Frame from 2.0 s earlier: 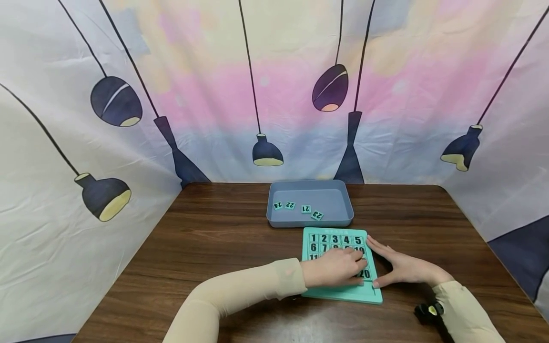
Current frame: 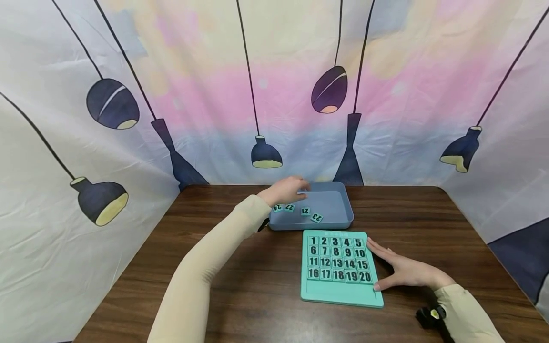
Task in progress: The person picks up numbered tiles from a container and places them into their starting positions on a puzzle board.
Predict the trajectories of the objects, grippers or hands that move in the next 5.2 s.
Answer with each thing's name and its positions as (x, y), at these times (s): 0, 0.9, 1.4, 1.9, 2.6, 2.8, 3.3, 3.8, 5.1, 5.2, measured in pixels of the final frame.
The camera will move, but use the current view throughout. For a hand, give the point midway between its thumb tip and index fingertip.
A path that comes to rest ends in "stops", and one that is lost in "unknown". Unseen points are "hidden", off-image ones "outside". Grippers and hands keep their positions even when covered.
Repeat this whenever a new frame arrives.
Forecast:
teal number tile 21: (305, 212) (303, 211) (301, 211) (300, 213) (304, 238) (304, 255) (300, 276) (301, 281) (302, 285) (302, 285)
teal number puzzle board: (340, 267) (340, 267) (340, 267) (340, 267) (340, 267) (338, 265) (327, 264) stops
left hand: (303, 197) (297, 213) (297, 218) (293, 215) (295, 243) (295, 259) (289, 281) (291, 285) (283, 215) (281, 204)

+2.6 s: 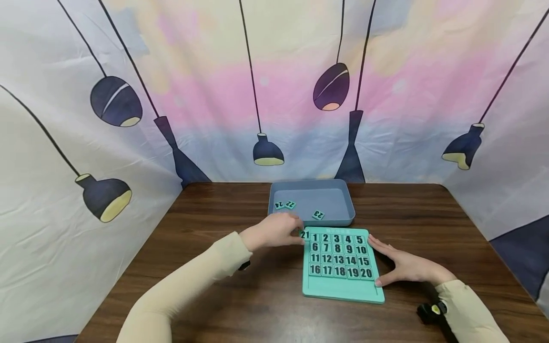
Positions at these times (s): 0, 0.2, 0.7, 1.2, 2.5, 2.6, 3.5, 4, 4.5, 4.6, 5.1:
teal number tile 21: (305, 234) (305, 252) (301, 272) (303, 277) (304, 282) stops
teal number puzzle board: (341, 264) (339, 262) (329, 260) stops
left hand: (297, 239) (297, 255) (291, 277) (292, 281) (285, 212) (283, 201) (280, 202) (287, 208) (296, 208) (296, 208) (294, 201)
right hand: (365, 259) (364, 257) (352, 256) stops

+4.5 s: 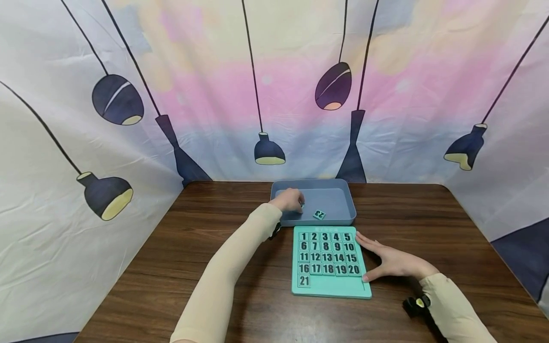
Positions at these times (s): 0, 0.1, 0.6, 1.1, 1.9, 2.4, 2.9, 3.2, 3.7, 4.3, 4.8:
teal number tile 22: (301, 205) (301, 205) (300, 202) (306, 187) (314, 257) (313, 282) (317, 283) stops
left hand: (297, 208) (297, 207) (295, 201) (304, 188) (311, 259) (310, 285) (314, 288) (315, 289) (312, 285) (312, 280) (310, 213)

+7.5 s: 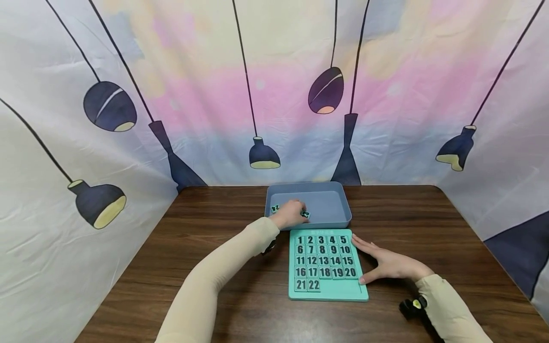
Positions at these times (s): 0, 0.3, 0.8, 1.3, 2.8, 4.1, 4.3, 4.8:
teal number tile 23: (305, 214) (306, 212) (315, 211) (325, 268) (327, 285) stops
left hand: (302, 218) (302, 212) (311, 213) (321, 270) (323, 290) (287, 191) (279, 182) (270, 190)

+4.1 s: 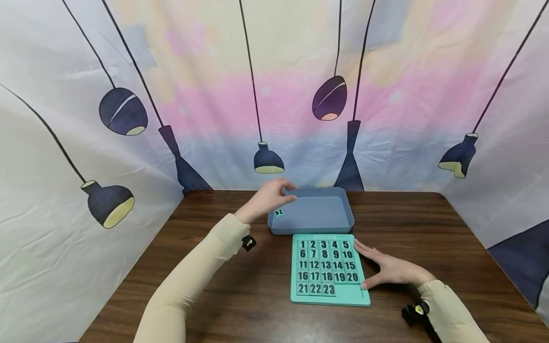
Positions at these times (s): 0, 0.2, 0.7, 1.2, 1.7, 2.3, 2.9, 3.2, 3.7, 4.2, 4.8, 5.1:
teal number tile 24: (279, 212) (279, 212) (279, 212) (279, 212) (281, 211) (291, 211) (296, 211) (297, 208) (302, 201) (313, 201) (333, 235) (340, 255)
left hand: (290, 194) (283, 185) (274, 193) (274, 202) (279, 204) (288, 209) (294, 211) (291, 213) (297, 201) (309, 202) (330, 238) (337, 259)

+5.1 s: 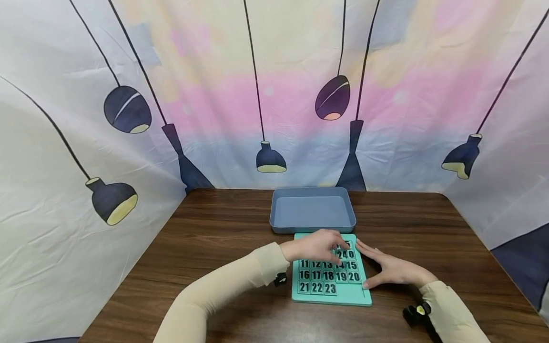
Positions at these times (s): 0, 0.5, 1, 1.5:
teal number tile 24: (342, 254) (345, 280) (346, 287) (345, 289)
left hand: (339, 259) (342, 285) (343, 292) (344, 292)

